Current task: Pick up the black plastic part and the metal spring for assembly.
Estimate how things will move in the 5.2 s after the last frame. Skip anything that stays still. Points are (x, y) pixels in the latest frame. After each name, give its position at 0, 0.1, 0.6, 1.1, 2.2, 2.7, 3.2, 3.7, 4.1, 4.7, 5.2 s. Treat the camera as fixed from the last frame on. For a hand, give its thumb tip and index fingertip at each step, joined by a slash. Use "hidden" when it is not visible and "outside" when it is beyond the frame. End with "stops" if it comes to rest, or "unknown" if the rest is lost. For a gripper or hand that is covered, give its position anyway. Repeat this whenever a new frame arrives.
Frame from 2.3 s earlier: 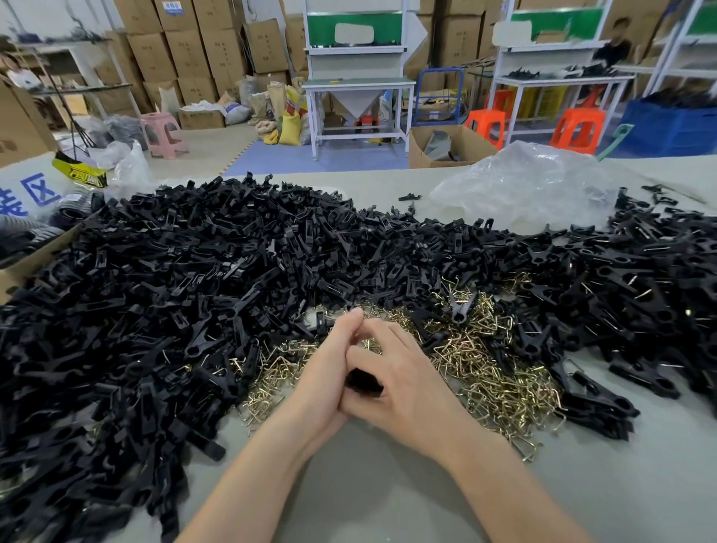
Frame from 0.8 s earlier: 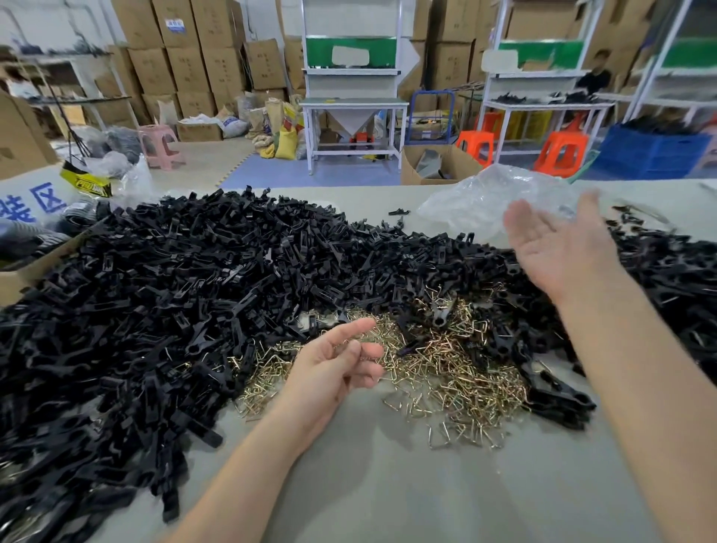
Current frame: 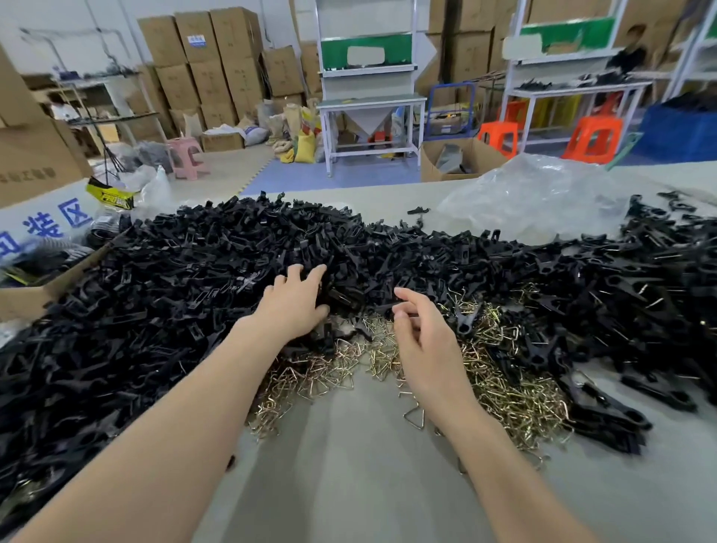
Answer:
black plastic clip half: hidden hidden (278, 256) (287, 305) (304, 306) (336, 324) (363, 336) (354, 340) (353, 339) (352, 328) (385, 309)
black plastic clip half: hidden hidden hidden hidden (395, 327) (391, 325) (380, 326) (364, 328) (359, 335) (355, 326) (386, 308)
left hand: (325, 307)/(320, 264) (320, 299)/(320, 263) (278, 255)/(275, 264) (291, 315)/(290, 305) (309, 314)/(314, 305) (342, 331)/(344, 298) (353, 328)/(364, 324) (344, 321)/(360, 324) (343, 321)/(358, 326) (330, 319)/(341, 307) (352, 354)/(346, 353)
right hand: (400, 312)/(393, 289) (400, 313)/(393, 289) (406, 315)/(393, 289) (383, 331)/(369, 301) (397, 318)/(394, 315) (386, 328)/(393, 287) (376, 337)/(371, 292) (365, 343)/(368, 303) (360, 345)/(360, 309) (362, 338)/(358, 316) (386, 320)/(389, 300)

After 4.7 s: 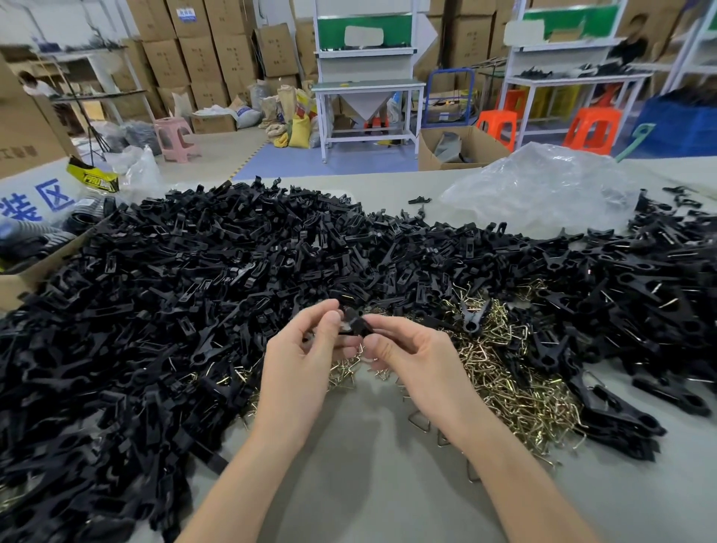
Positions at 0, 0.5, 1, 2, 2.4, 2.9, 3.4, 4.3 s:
black plastic clip half: (354, 326) (390, 306) (387, 307) (369, 328) (365, 331) (369, 336) (342, 355) (352, 381)
black plastic clip half: (357, 324) (391, 304) (388, 306) (370, 325) (367, 328) (371, 334) (344, 354) (354, 381)
left hand: (331, 316)/(343, 304) (353, 352)/(346, 351) (329, 323)/(337, 329) (341, 317)/(344, 320) (338, 317)/(342, 322) (351, 326)/(355, 324) (332, 360)/(349, 302) (359, 309)/(392, 322)
right hand: (365, 337)/(361, 314) (390, 318)/(394, 296) (389, 320)/(394, 294) (373, 341)/(366, 310) (368, 345)/(362, 310) (366, 348)/(360, 315) (328, 373)/(336, 343) (324, 385)/(328, 374)

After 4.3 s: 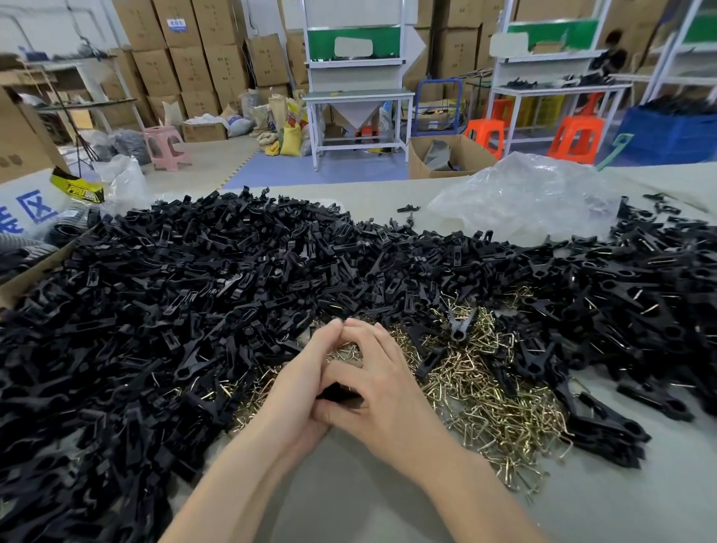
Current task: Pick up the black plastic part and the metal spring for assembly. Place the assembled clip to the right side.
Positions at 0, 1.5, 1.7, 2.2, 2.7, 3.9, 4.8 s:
black plastic clip half: hidden hidden hidden (308, 338) (322, 335) (331, 320) (355, 326)
left hand: (345, 320)/(378, 333) (337, 370)/(350, 335) (309, 368)/(352, 344) (318, 347)/(306, 322) (318, 347)/(313, 338) (327, 329)/(325, 309) (342, 333)/(351, 313)
right hand: (310, 398)/(314, 387) (617, 168)/(552, 197) (456, 248)/(441, 246) (381, 319)/(376, 296) (364, 340)/(353, 312) (378, 319)/(367, 313) (358, 337)/(362, 308)

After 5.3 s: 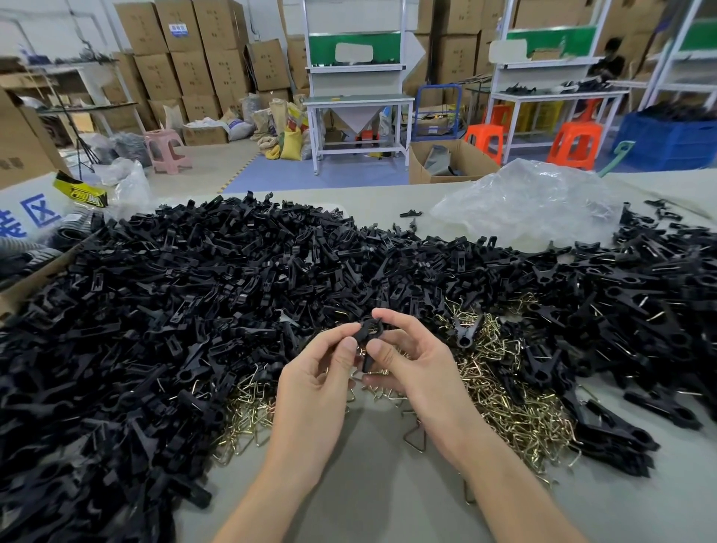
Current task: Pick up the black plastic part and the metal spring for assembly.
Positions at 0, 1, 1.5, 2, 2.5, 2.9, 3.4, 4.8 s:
black plastic clip half: (364, 334) (403, 323) (401, 323) (387, 332) (386, 332) (382, 332) (373, 328) (350, 345)
black plastic clip half: (373, 335) (406, 320) (404, 320) (391, 328) (389, 329) (385, 329) (377, 328) (352, 345)
brass wire spring: hidden hidden hidden hidden (349, 348) (343, 343) (334, 328) hidden
left hand: (349, 341)/(362, 324) (368, 389)/(363, 378) (361, 376)/(358, 379) (353, 371)/(353, 371) (342, 355)/(355, 346) (333, 347)/(349, 339) (332, 330)/(335, 341) (354, 342)/(368, 340)
right hand: (367, 343)/(369, 312) (406, 317)/(411, 311) (406, 316)/(410, 310) (395, 324)/(402, 314) (394, 325)/(398, 314) (379, 334)/(393, 321) (373, 338)/(385, 318) (359, 344)/(344, 333)

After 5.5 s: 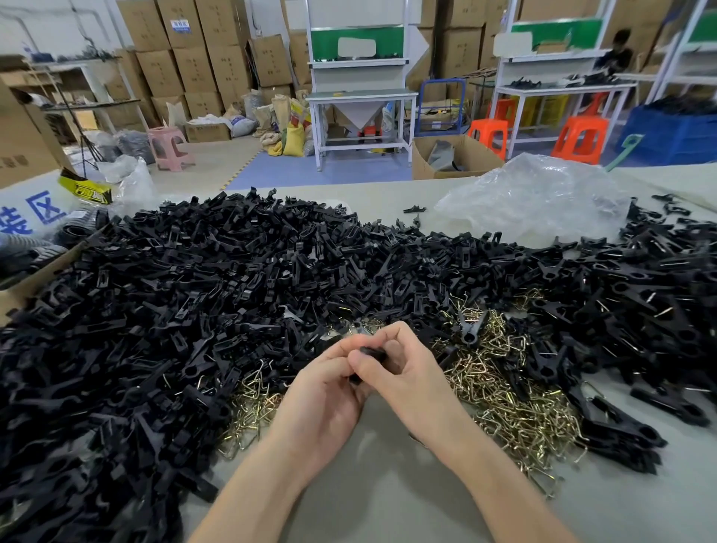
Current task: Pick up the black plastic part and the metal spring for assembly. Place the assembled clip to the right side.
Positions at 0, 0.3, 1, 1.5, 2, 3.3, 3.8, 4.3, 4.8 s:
black plastic clip half: (369, 358) (396, 355) (398, 353) (400, 332) hidden hidden hidden hidden hidden
black plastic clip half: (372, 356) (398, 355) (401, 354) (402, 331) hidden hidden hidden hidden hidden
black plastic clip half: hidden hidden hidden hidden (357, 342) (341, 355) (351, 355) (344, 335) (365, 333)
black plastic clip half: hidden hidden hidden hidden hidden (378, 322) (399, 334) (400, 329) (389, 336)
left hand: (368, 364)/(379, 342) (367, 369)/(395, 335) (375, 365)/(393, 341) (342, 342)/(359, 329) (340, 365)/(344, 341) (334, 358)/(330, 348) (342, 364)/(345, 348) (345, 342)/(343, 328) (358, 347)/(370, 327)
right hand: (347, 356)/(364, 347) (369, 350)/(360, 341) (378, 351)/(360, 341) (406, 311)/(378, 321) (600, 161)/(556, 184) (387, 329)/(379, 290) (392, 354)/(397, 319) (398, 348)/(402, 307) (382, 360)/(382, 326)

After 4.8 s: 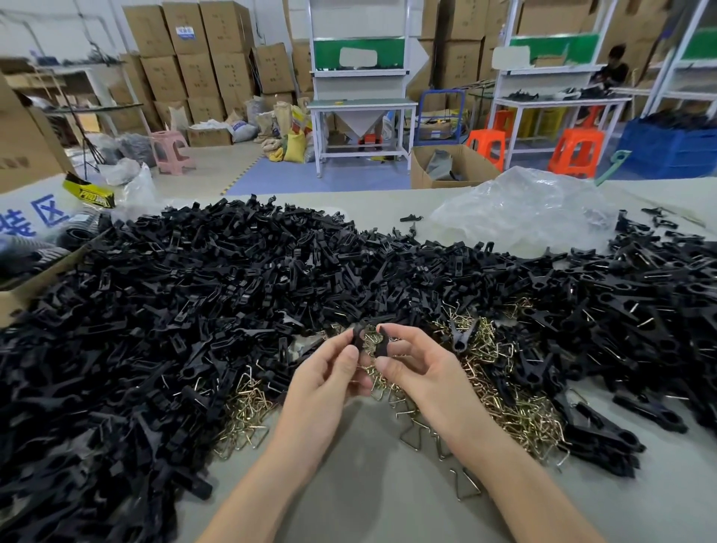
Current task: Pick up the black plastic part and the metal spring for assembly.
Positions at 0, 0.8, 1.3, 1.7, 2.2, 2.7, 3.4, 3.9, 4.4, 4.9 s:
black plastic clip half: (358, 337) (370, 348) (381, 358) (403, 342) (400, 341) (386, 349) (387, 351) (388, 349) (394, 342) (382, 352)
black plastic clip half: (382, 340) (378, 346) (386, 352) (407, 335) (404, 334) (391, 340) (392, 342) (393, 340) (396, 334) (387, 344)
brass wire spring: hidden hidden hidden hidden (335, 368) (352, 359) (368, 365) (365, 363) (347, 346) (358, 345)
left hand: (352, 351)/(364, 332) (361, 350)/(372, 340) (368, 354)/(388, 349) (367, 376)/(357, 348) (352, 363)/(350, 367) (358, 353)/(361, 358) (378, 369)/(390, 344) (374, 366)/(382, 352) (346, 349)/(353, 353) (358, 348)/(365, 351)
right hand: (375, 364)/(375, 331) (370, 363)/(374, 319) (371, 365)/(369, 338) (397, 343)/(407, 331) (400, 343)/(405, 328) (388, 352)/(393, 337) (384, 354)/(392, 338) (392, 355)/(395, 338) (395, 347)/(398, 331) (379, 361)/(393, 344)

